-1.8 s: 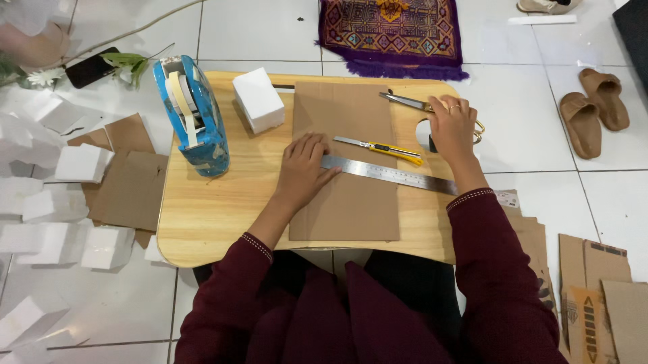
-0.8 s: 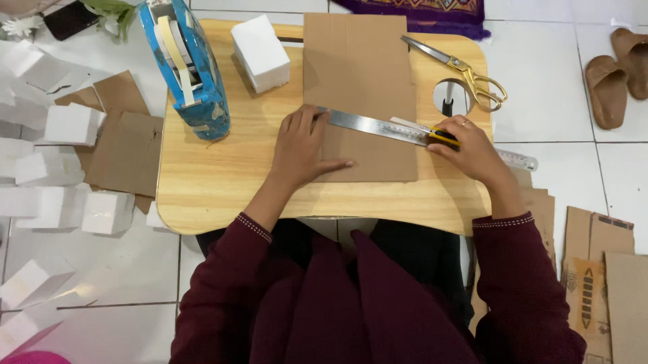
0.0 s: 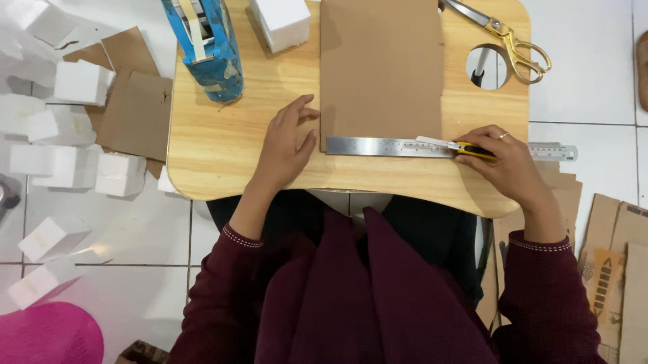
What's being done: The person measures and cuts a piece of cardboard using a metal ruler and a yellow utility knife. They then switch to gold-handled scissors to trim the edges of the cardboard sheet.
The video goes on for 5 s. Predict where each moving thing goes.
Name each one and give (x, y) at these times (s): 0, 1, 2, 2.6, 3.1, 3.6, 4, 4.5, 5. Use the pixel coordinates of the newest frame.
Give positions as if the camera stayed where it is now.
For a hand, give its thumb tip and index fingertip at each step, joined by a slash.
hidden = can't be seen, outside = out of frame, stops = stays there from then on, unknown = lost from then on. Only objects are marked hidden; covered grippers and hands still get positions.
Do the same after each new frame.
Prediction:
yellow utility knife: (461, 148) (453, 145) (462, 134) stops
left hand: (313, 132)/(312, 99) (321, 143)/(317, 118) (331, 149)/(329, 145) (323, 148)/(327, 149) (318, 149)/(330, 159) (374, 171)/(357, 138) (362, 149)/(364, 148) (358, 147)/(371, 134) (366, 147)/(373, 141)
right hand: (458, 160)/(457, 141) (453, 156)/(451, 136) (457, 150)/(462, 125) (457, 151)/(463, 126) (456, 151)/(462, 127) (454, 153)/(463, 135) (455, 153)/(464, 134) stops

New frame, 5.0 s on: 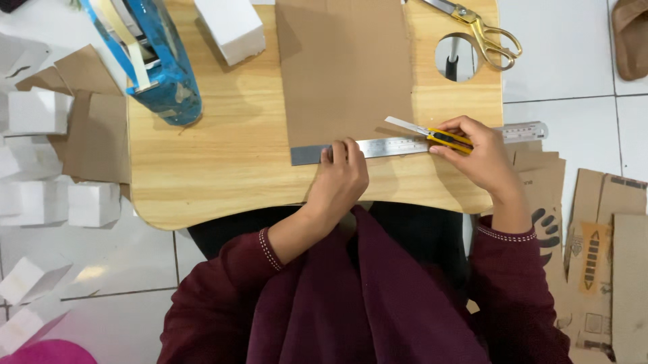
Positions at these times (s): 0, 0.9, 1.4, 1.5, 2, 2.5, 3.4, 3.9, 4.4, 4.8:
yellow utility knife: (430, 133) (434, 133) (458, 131) (455, 144) (444, 162) (454, 151) (454, 145) (451, 167) (434, 186) (432, 189)
left hand: (338, 156)/(345, 149) (373, 162)/(391, 145) (391, 148)/(391, 147) (400, 144)/(388, 145) (403, 139)/(392, 143) (403, 140)/(394, 139) (404, 142)/(396, 139) (404, 143)/(391, 141) (404, 140)/(392, 139) (402, 137)/(393, 137)
right hand: (432, 150)/(439, 127) (432, 150)/(438, 127) (448, 149)/(467, 131) (446, 159)/(465, 136) (442, 180)/(447, 158) (454, 162)/(462, 154) (455, 156)/(462, 139) (441, 149)/(452, 147) (419, 160)/(427, 162) (420, 166)/(425, 168)

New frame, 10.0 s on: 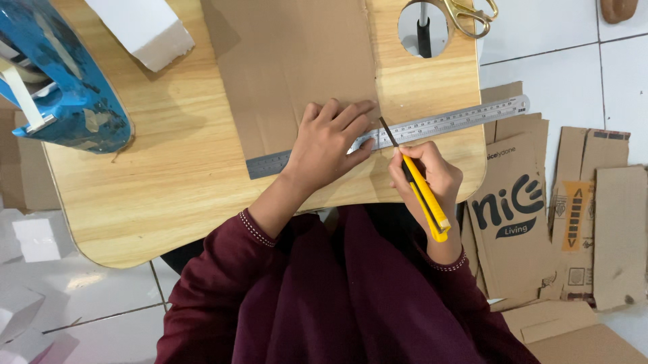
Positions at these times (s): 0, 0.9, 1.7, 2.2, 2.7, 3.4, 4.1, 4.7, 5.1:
metal ruler: (389, 135) (389, 135) (391, 146) (394, 174) (393, 170) (390, 167) (392, 166) stops
yellow utility knife: (415, 178) (412, 178) (442, 185) (433, 192) (422, 183) (422, 182) (422, 182) stops
left hand: (372, 133)/(362, 131) (373, 133)/(363, 130) (372, 145)/(364, 143) (371, 183)/(372, 185) (361, 174)/(379, 168) (345, 165)/(363, 158) (347, 169)/(363, 158) (358, 166)/(355, 167) (358, 164)/(352, 167)
right hand: (398, 153)/(402, 155) (395, 154)/(400, 156) (426, 157)/(429, 161) (427, 165)/(434, 168) (416, 158)/(423, 162) (414, 155)/(420, 160) (416, 154)/(421, 161) (418, 152)/(424, 155) (418, 152)/(424, 154)

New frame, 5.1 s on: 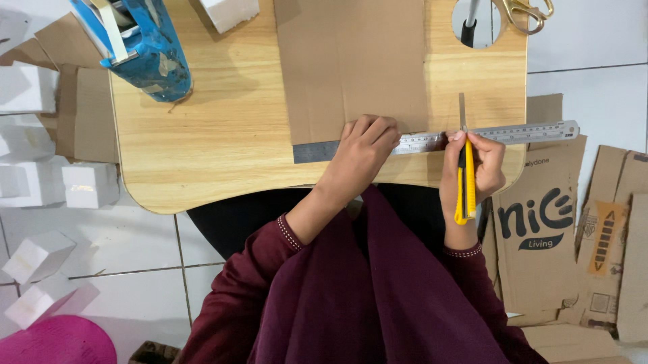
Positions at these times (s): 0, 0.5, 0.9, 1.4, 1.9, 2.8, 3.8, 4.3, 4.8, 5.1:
yellow utility knife: (465, 160) (461, 164) (459, 163) (460, 163) (454, 186) (446, 186) (445, 185) (443, 186) (444, 188) (445, 192)
left hand: (399, 137)/(392, 140) (398, 135)/(393, 138) (399, 133)/(393, 136) (400, 134)/(394, 138) (398, 135)/(408, 134) (400, 132)/(421, 128) stops
right hand: (460, 132)/(466, 133) (458, 136)/(464, 139) (457, 136)/(463, 141) (456, 136)/(463, 140) (445, 160)/(453, 159) (439, 159)/(441, 164) (437, 160)/(440, 164) (435, 160)/(438, 163) (438, 162)/(440, 167) (437, 166)/(440, 172)

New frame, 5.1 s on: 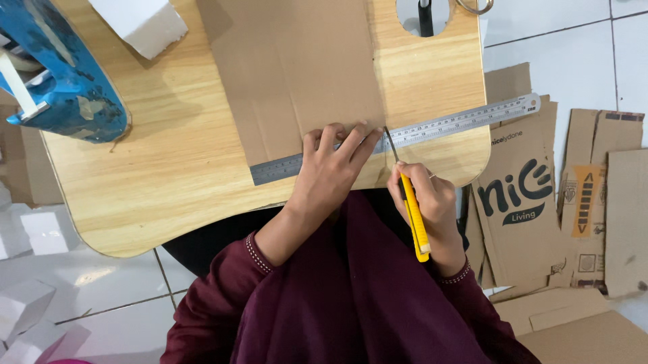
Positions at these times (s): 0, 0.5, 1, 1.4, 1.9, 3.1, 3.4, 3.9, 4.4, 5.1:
metal ruler: (396, 138) (396, 138) (397, 137) (395, 137) (396, 138) (397, 143) (394, 148) (393, 156) (398, 159) (425, 75)
yellow utility knife: (409, 194) (410, 196) (412, 191) (410, 190) (407, 190) (427, 197) (433, 175) (427, 169) (434, 152) (469, 70)
brown cardboard sheet: (292, 48) (292, 48) (292, 48) (292, 48) (292, 48) (292, 48) (292, 48) (292, 48) (292, 48) (284, 60)
left hand: (353, 142)/(373, 132) (355, 143)/(374, 134) (351, 142)/(375, 132) (352, 143)/(375, 133) (353, 143)/(375, 132) (352, 146)/(374, 135) (372, 165)/(368, 148) (368, 159)/(368, 154) (359, 155)/(369, 142) (287, 129)/(271, 95)
right hand: (398, 168)/(401, 175) (398, 170)/(401, 176) (399, 160)/(399, 165) (400, 159)/(402, 162) (399, 162)/(400, 167) (409, 170)/(415, 169) (403, 161)/(414, 153) (402, 161)/(410, 162) (409, 158)/(427, 150) (447, 68)/(477, 59)

